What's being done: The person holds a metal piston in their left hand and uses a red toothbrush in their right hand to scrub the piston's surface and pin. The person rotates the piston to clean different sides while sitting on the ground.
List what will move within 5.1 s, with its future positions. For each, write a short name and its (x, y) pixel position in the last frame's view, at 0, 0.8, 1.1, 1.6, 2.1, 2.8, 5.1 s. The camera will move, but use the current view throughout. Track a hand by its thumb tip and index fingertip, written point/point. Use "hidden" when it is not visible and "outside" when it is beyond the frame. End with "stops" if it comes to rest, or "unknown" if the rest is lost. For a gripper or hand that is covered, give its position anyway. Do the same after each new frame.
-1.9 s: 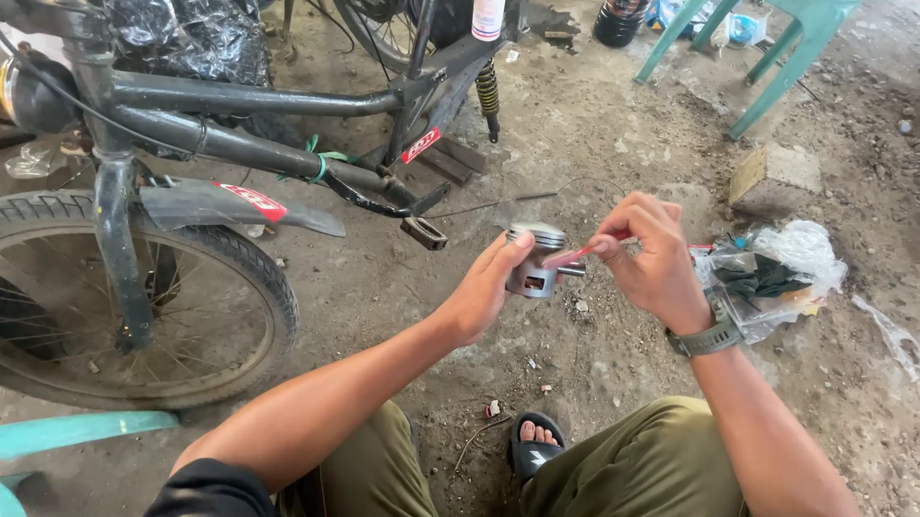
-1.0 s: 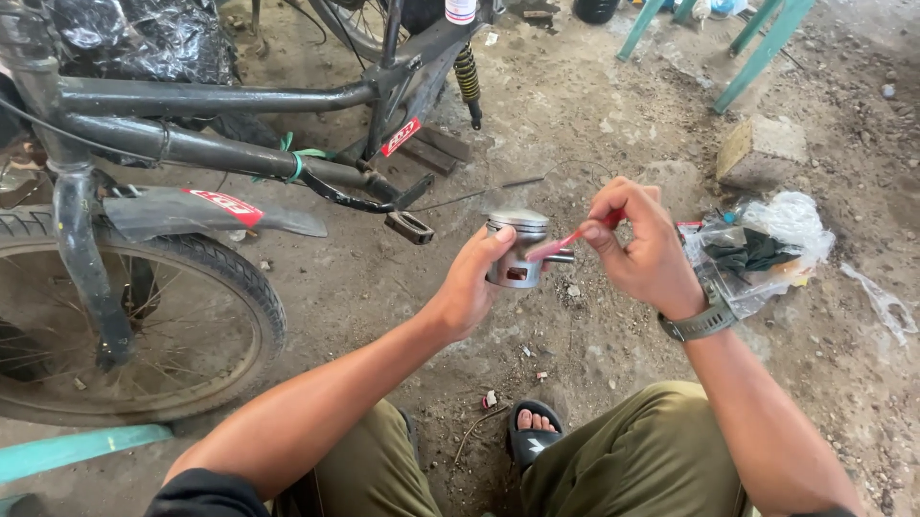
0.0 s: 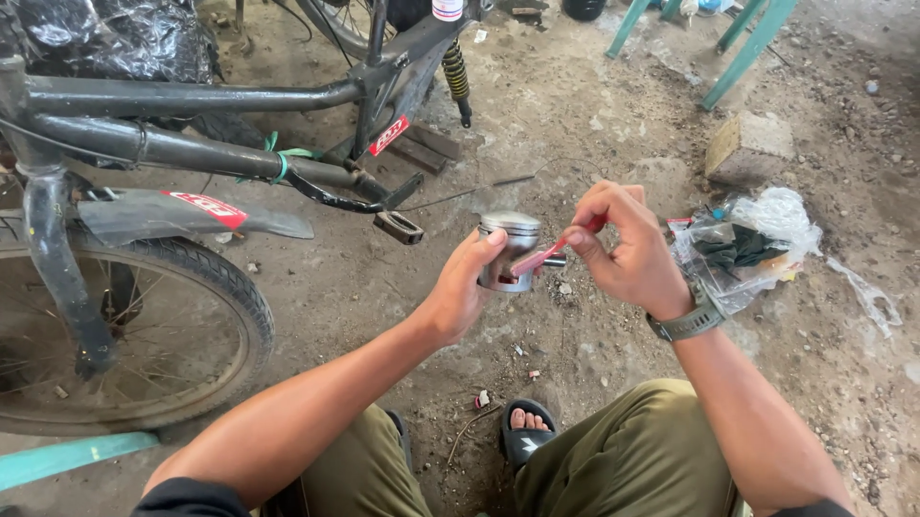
silver metal piston with pin: (509, 253) (505, 253) (505, 255) (508, 255) (504, 253) (501, 253) (5, 471)
left hand: (499, 234)/(522, 233) (497, 235)/(524, 240) (499, 236)/(524, 240) (499, 238)/(529, 241) (491, 233)/(525, 238) (489, 230)/(525, 236) outside/(30, 403)
right hand: (562, 230)/(574, 230) (566, 226)/(578, 226) (566, 227)/(578, 227) (578, 213)/(587, 216) (572, 218)/(572, 218) (569, 220)/(569, 221) unknown

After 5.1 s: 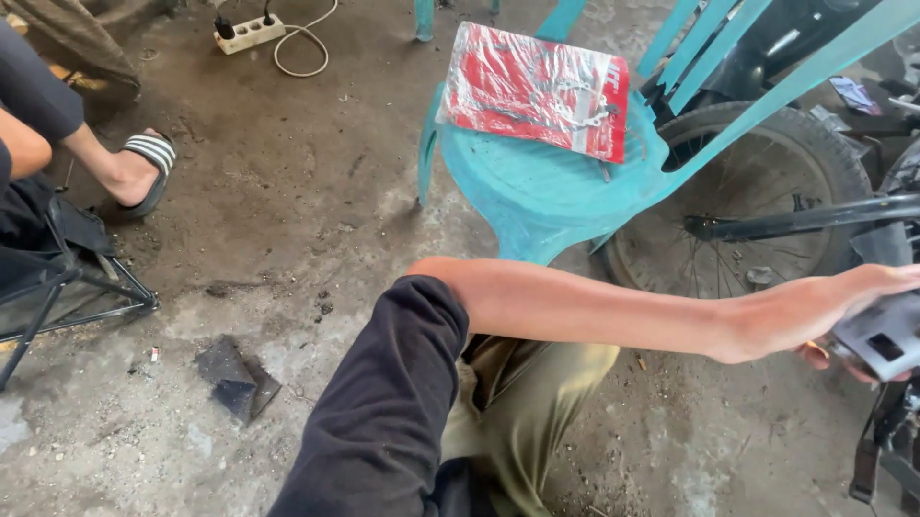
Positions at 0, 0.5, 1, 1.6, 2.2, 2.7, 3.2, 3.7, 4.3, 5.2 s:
silver metal piston with pin: (883, 333) (810, 237) (714, 151) (686, 146) (636, 149) (648, 163) (645, 170) (636, 165) stops
red toothbrush: hidden hidden (766, 157) (725, 146) (693, 151) (710, 173) (700, 191) (685, 185) (688, 178) (696, 169)
left hand: (902, 271)/outside (807, 171)/(836, 229) (704, 98)/(744, 139) (684, 99)/(704, 137) (630, 109)/(652, 140) (644, 122)/(669, 153) (640, 128)/(657, 157) (630, 122)/(654, 155) (631, 131)/(656, 157) (625, 129)/(652, 152)

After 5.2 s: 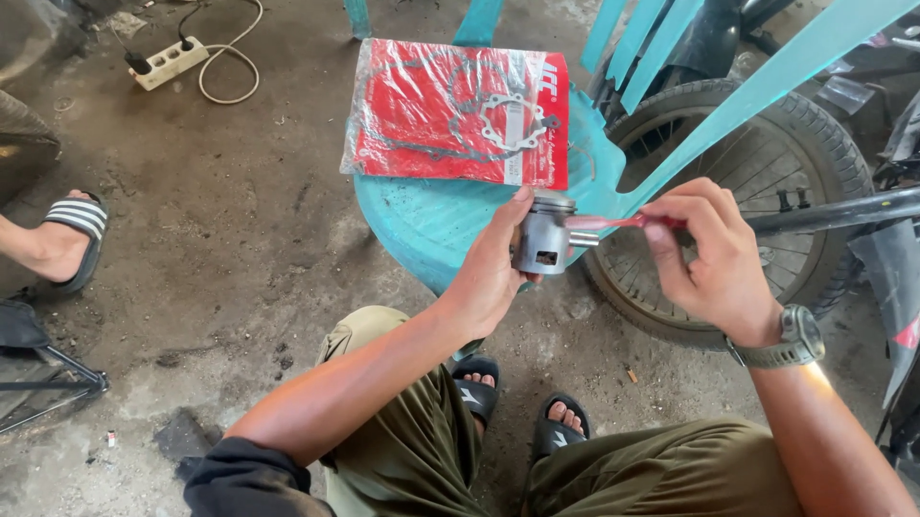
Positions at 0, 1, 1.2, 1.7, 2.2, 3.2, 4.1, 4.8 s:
red toothbrush: (627, 223) (616, 243) (622, 240) (625, 233) (626, 230) (626, 231) (624, 248) (629, 237)

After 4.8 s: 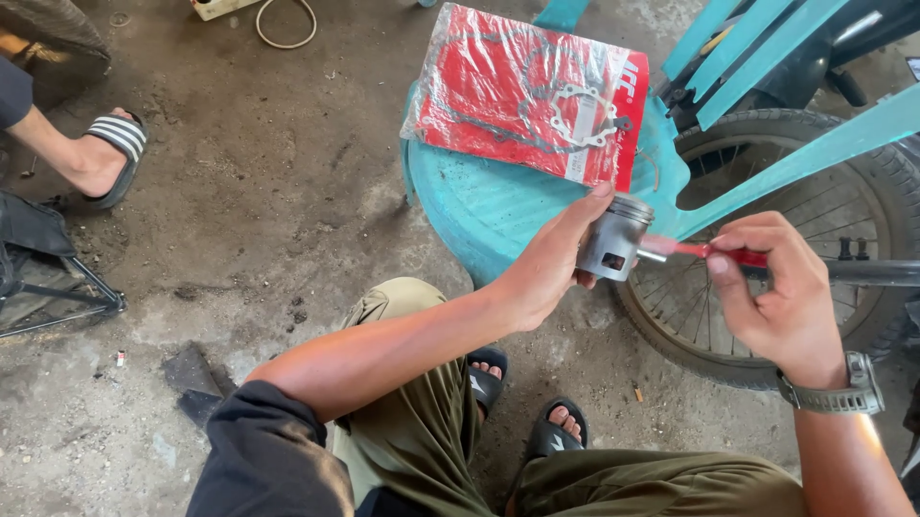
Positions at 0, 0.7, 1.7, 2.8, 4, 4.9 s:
red toothbrush: (699, 251) (699, 244) (693, 254) (679, 260) stops
right hand: (715, 257)/(721, 245) (716, 254)/(717, 239) (706, 264)/(702, 248) (702, 263)/(694, 248) stops

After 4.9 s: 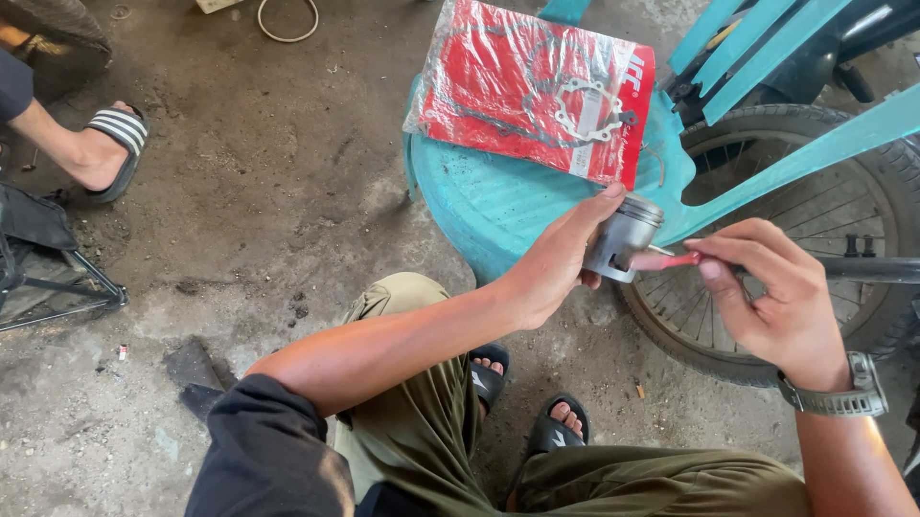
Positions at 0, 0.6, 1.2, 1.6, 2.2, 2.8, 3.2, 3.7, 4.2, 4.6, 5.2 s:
red toothbrush: (686, 260) (696, 257) (705, 248) (707, 250) (702, 256) (699, 260) (693, 261) (693, 262) (708, 251) (690, 266) (689, 267)
right hand: (709, 260)/(695, 243) (715, 260)/(722, 246) (722, 255)/(726, 242) (720, 258)/(725, 245) (717, 261)/(720, 250) (715, 263)/(719, 250) (714, 261)/(716, 249) (713, 262)/(714, 251) (718, 260)/(720, 247) (711, 264)/(712, 253) (708, 266)/(706, 254)

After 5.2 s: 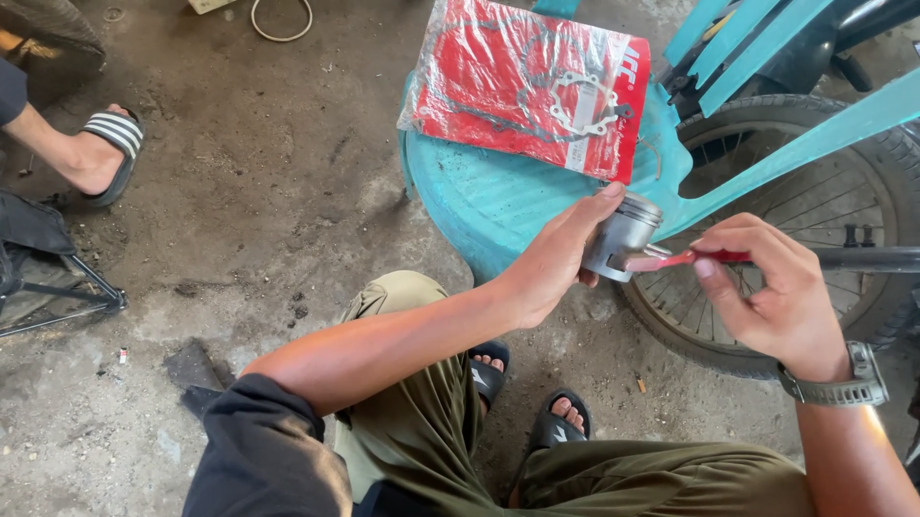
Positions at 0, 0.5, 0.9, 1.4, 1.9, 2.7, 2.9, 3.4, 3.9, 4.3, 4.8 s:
silver metal piston with pin: (621, 238) (602, 197) (428, 151) (431, 164) (439, 145) (421, 131) (438, 140) (532, 182) (488, 204) (524, 201) (553, 197)
red toothbrush: (684, 258) (724, 225) (635, 253) (628, 242) (616, 242) (601, 193) (630, 159) (603, 154) (620, 118) (618, 127) (609, 218)
teal plastic chair: (569, 169) (569, 169) (580, 163) (576, 164) (575, 157) (592, 165) (583, 175) (569, 157) (557, 149) (554, 143) (554, 143)
left hand: (617, 183)/(642, 221) (580, 149)/(617, 175) (407, 110)/(430, 133) (414, 129)/(436, 146) (422, 106)/(444, 125) (400, 90)/(429, 115) (420, 94)/(456, 127) (506, 132)/(556, 167) (462, 157)/(506, 168) (512, 161)/(534, 180) (530, 146)/(559, 179)
right hand: (703, 257)/(702, 246) (718, 246)/(728, 230) (646, 260)/(658, 229) (662, 242)/(661, 224) (644, 235)/(656, 226) (605, 226)/(629, 211) (642, 188)/(647, 193) (601, 172)/(633, 200) (613, 153)/(628, 185) (626, 179)/(615, 177) (635, 223)/(626, 216)

